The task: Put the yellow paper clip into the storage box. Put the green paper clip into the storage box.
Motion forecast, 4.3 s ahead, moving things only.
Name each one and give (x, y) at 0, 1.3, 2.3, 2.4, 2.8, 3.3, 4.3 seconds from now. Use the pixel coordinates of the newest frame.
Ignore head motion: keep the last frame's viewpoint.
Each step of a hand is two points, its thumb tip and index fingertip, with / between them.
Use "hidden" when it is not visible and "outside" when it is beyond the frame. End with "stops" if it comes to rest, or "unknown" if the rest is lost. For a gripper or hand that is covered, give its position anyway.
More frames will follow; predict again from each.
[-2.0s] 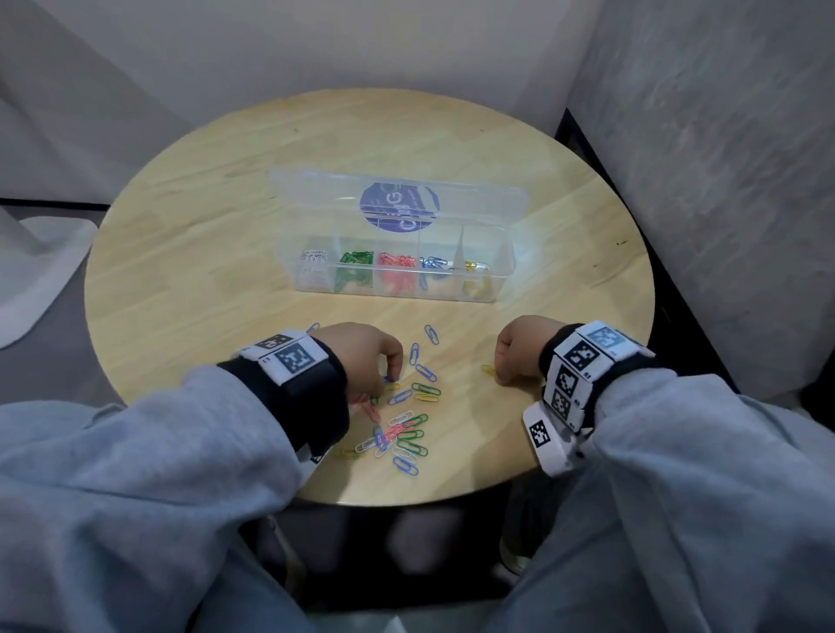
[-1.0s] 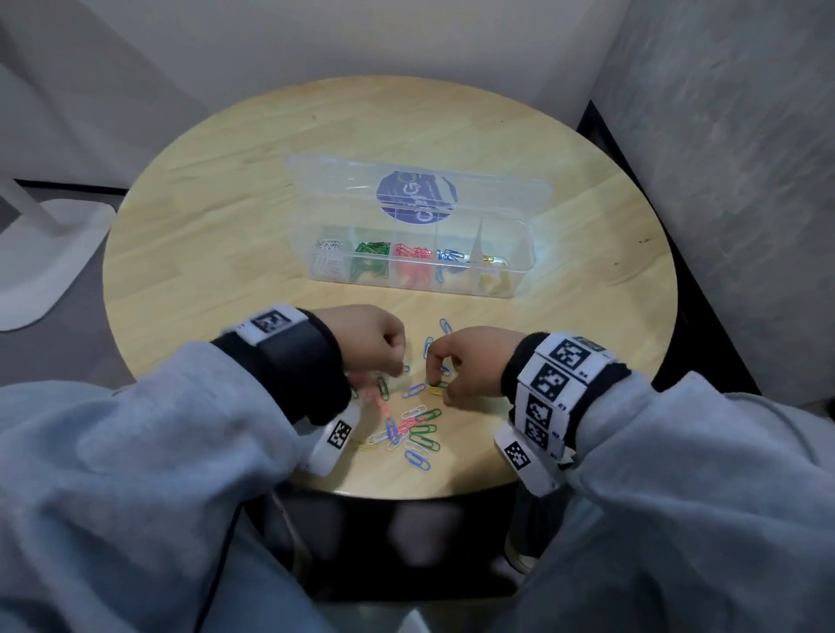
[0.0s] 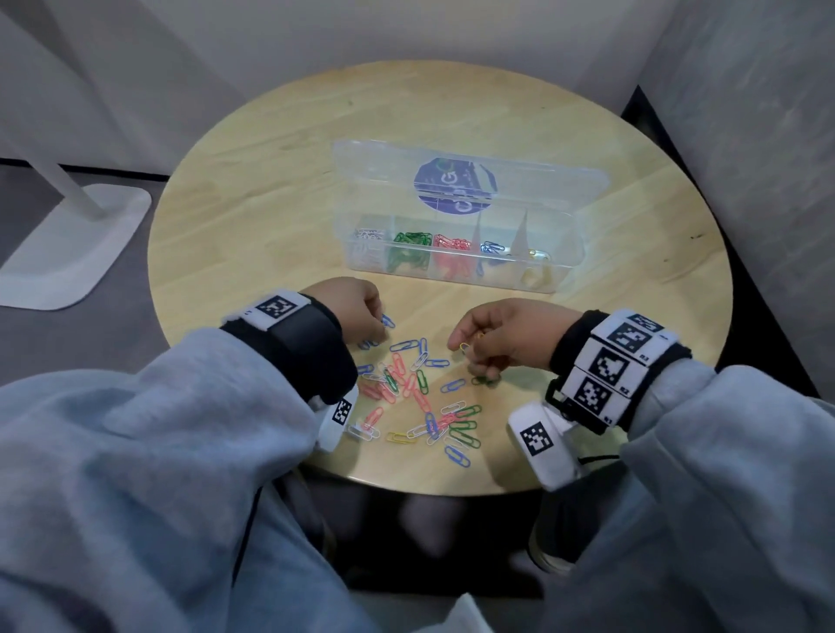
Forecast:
yellow paper clip: (399, 439) (384, 286) (563, 215) hidden hidden hidden hidden
left hand: (382, 334)/(376, 325) (373, 286)/(377, 289) (541, 220)/(555, 206) (575, 214)/(582, 200) (484, 226)/(495, 218) (420, 360)/(439, 361) (433, 347)/(421, 329)
right hand: (468, 357)/(457, 354) (473, 334)/(483, 323) (602, 255)/(588, 244) (598, 265)/(580, 260) (557, 299)/(547, 297) (496, 378)/(482, 371) (522, 320)/(504, 306)

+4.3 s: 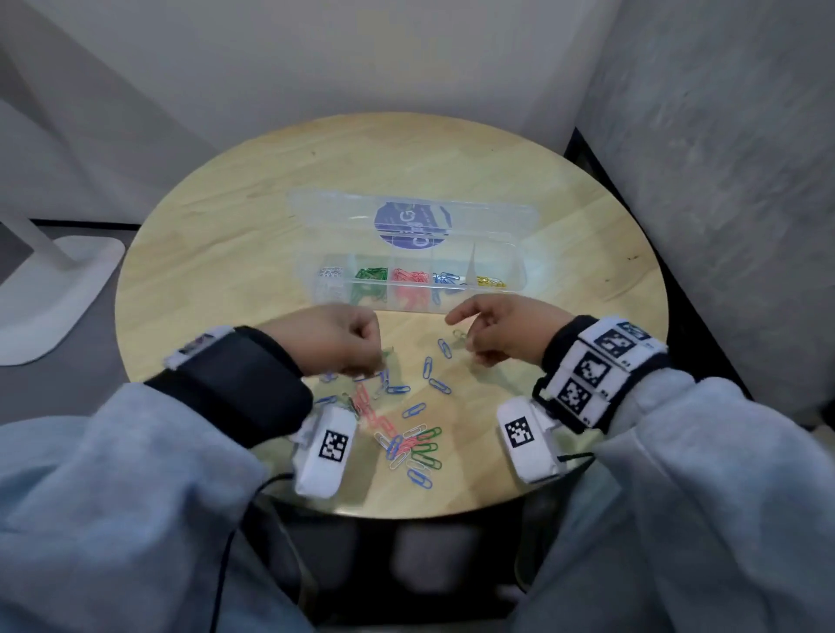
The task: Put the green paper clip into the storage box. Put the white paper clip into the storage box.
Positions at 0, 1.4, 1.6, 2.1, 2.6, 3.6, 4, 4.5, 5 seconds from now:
bunch of green paper clips: (427, 450) (433, 421) (439, 415) (467, 341) (455, 357) (415, 364) (421, 327) (369, 275) (369, 275)
green paper clips: hidden (364, 393) (357, 366) (316, 333) (309, 330) hidden hidden hidden hidden
left hand: (387, 373)/(373, 357) (355, 395)/(355, 393) (352, 368)/(345, 366) (323, 327)/(324, 318) (321, 314)/(332, 312) (408, 315)/(419, 310) (304, 310)/(306, 308) (314, 365)/(325, 362) (342, 417)/(334, 399)
right hand: (472, 343)/(453, 331) (444, 413)/(441, 418) (452, 406)/(449, 409) (466, 338)/(451, 337) (458, 355)/(436, 348) (420, 385)/(390, 356) (433, 342)/(399, 318) (385, 255)/(380, 236) (418, 398)/(402, 396)

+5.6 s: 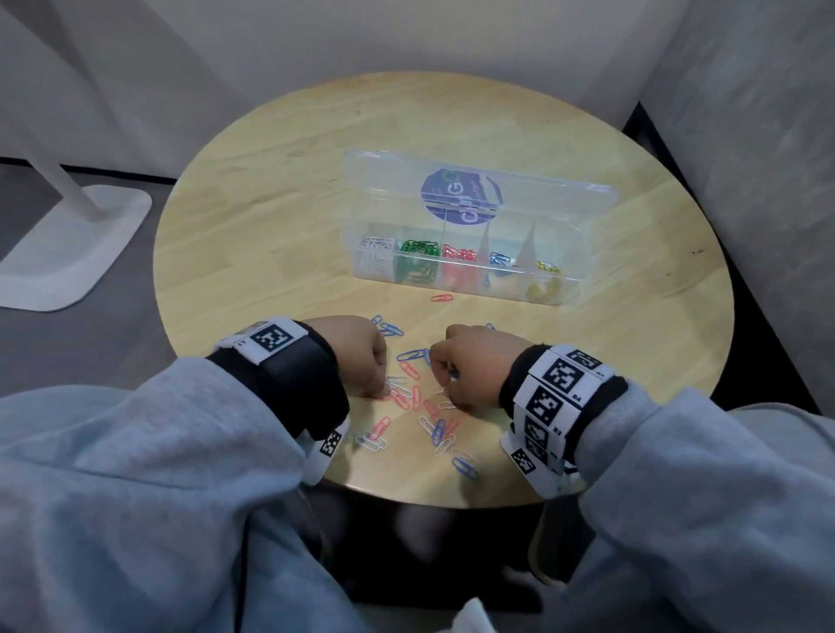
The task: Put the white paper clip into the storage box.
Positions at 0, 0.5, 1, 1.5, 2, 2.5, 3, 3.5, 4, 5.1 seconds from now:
bunch of white paper clips: hidden hidden hidden hidden (366, 354) (369, 360) hidden hidden hidden (358, 307)
bunch of white paper clips: hidden hidden (510, 372) (463, 390) (471, 382) (480, 382) (489, 383) (498, 383) hidden hidden
left hand: (387, 392)/(374, 384) (377, 311)/(388, 297) (381, 374)/(389, 368) (380, 386)/(387, 386) (368, 346)/(372, 331) (401, 342)/(411, 345) (357, 450)/(385, 443) (380, 426)/(390, 412) (386, 417)/(390, 406) (377, 305)/(369, 283)
right hand: (451, 378)/(445, 381) (519, 294)/(521, 285) (486, 355)/(478, 365) (461, 398)/(452, 401) (473, 384)/(446, 381) (446, 447)/(442, 439) (459, 414)/(461, 405) (478, 413)/(488, 398) (506, 388)/(502, 392) (449, 442)/(424, 413)

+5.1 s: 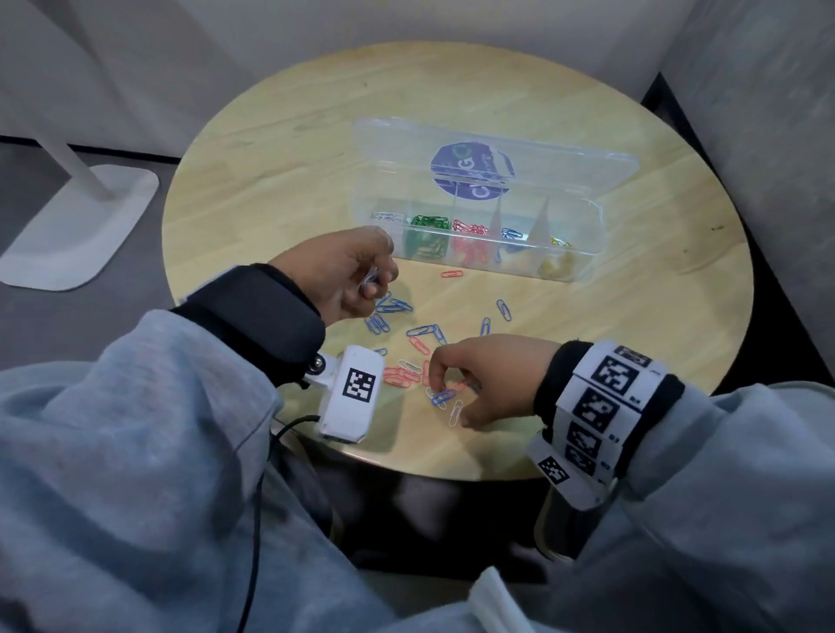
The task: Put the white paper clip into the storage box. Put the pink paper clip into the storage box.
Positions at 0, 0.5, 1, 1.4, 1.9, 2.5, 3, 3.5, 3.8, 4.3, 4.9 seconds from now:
bunch of white paper clips: (369, 279) (370, 290) (371, 301) (372, 308) (366, 276) (367, 251) (349, 190) (364, 201) (373, 207) (387, 217) (387, 217)
bunch of white paper clips: hidden hidden hidden hidden hidden (458, 339) (427, 197) (387, 213) hidden hidden hidden
left hand: (388, 277)/(379, 254) (405, 361)/(414, 347) (407, 373)/(403, 367) (399, 303)/(398, 300) (371, 265)/(371, 259) (353, 253)/(383, 226) (332, 210)/(353, 163) (362, 201)/(377, 155) (391, 194)/(401, 170) (398, 378)/(381, 359) (410, 391)/(410, 377)
right hand: (459, 416)/(434, 388) (451, 394)/(449, 389) (457, 389)/(448, 374) (475, 388)/(477, 389) (439, 373)/(434, 362) (446, 357)/(448, 358) (412, 192)/(409, 173) (462, 226)/(436, 204) (516, 294)/(508, 282) (480, 361)/(515, 358) (472, 362)/(481, 360)

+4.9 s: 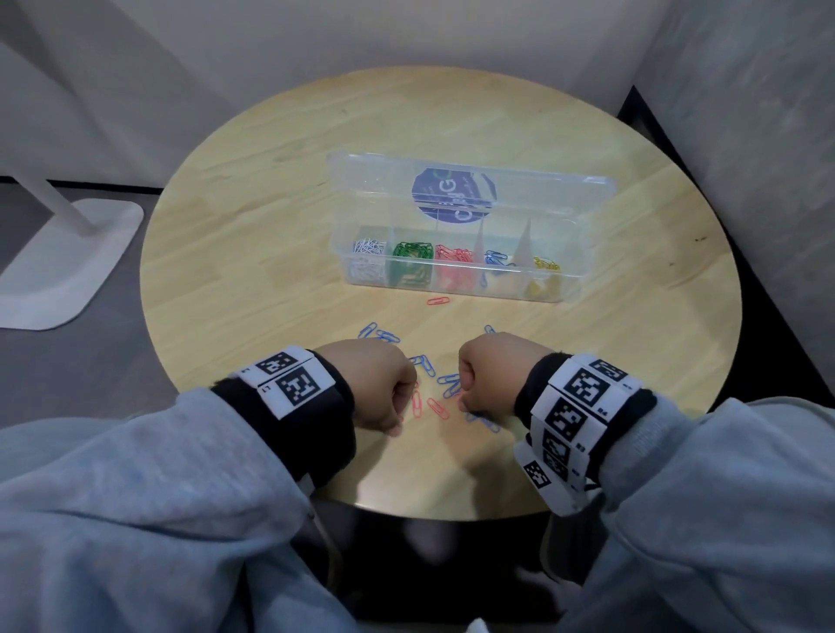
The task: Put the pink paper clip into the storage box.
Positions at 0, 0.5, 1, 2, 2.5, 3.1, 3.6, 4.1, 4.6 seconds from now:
bunch of pink paper clips: (391, 421) (391, 422) (394, 420) (333, 324) hidden hidden (387, 343) hidden hidden
bunch of pink paper clips: (463, 403) (469, 388) (465, 391) (434, 388) (420, 387) (521, 303) (533, 317) hidden hidden
left hand: (401, 426)/(400, 412) (386, 425)/(394, 414) (391, 416)/(394, 412) (348, 312)/(356, 321) (372, 404)/(375, 398) (371, 406)/(374, 396) (411, 324)/(397, 309) (452, 415)/(459, 405) (422, 406)/(440, 406)
right hand: (463, 392)/(472, 388) (473, 384)/(479, 380) (474, 392)/(469, 389) (408, 396)/(399, 367) (421, 383)/(432, 383) (518, 309)/(524, 298) (523, 286)/(521, 298) (476, 303)/(487, 306) (465, 319)/(451, 306)

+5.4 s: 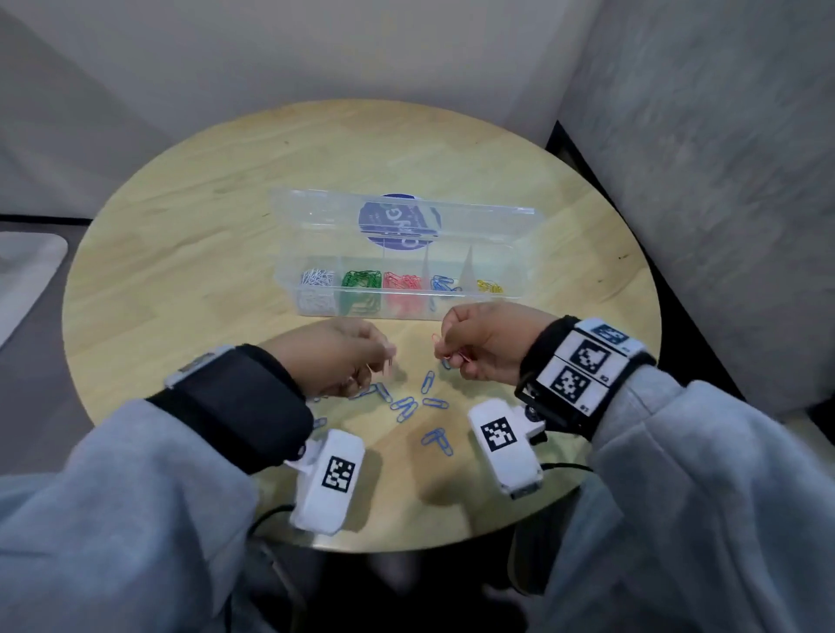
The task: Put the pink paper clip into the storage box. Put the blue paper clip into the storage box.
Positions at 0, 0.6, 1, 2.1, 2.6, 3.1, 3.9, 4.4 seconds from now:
bunch of pink paper clips: (388, 363) (333, 318) (358, 264) (408, 282) stops
bunch of pink paper clips: (450, 350) (458, 277) (407, 281) stops
blue paper clip: (363, 390) (363, 390) (363, 390) (363, 390) (369, 391) (339, 294) hidden hidden
blue paper clip: (442, 358) (442, 358) (442, 358) (440, 357) (437, 377) (455, 321) hidden hidden
blue paper clip: (428, 381) (428, 381) (428, 381) (428, 381) (428, 381) (428, 381) (432, 394) (432, 398)
left hand: (388, 348)/(384, 358) (348, 291)/(354, 282) (346, 250)/(374, 238) (350, 384)/(354, 369) (359, 392)/(358, 389) (344, 317)/(321, 300) (312, 346)/(312, 347) (325, 377)/(324, 371)
right hand: (441, 349)/(448, 337) (466, 276)/(435, 257) (447, 254)/(431, 267) (453, 361)/(443, 348) (449, 367)/(442, 367) (459, 332)/(445, 326) (439, 391)/(438, 378) (444, 395)/(445, 400)

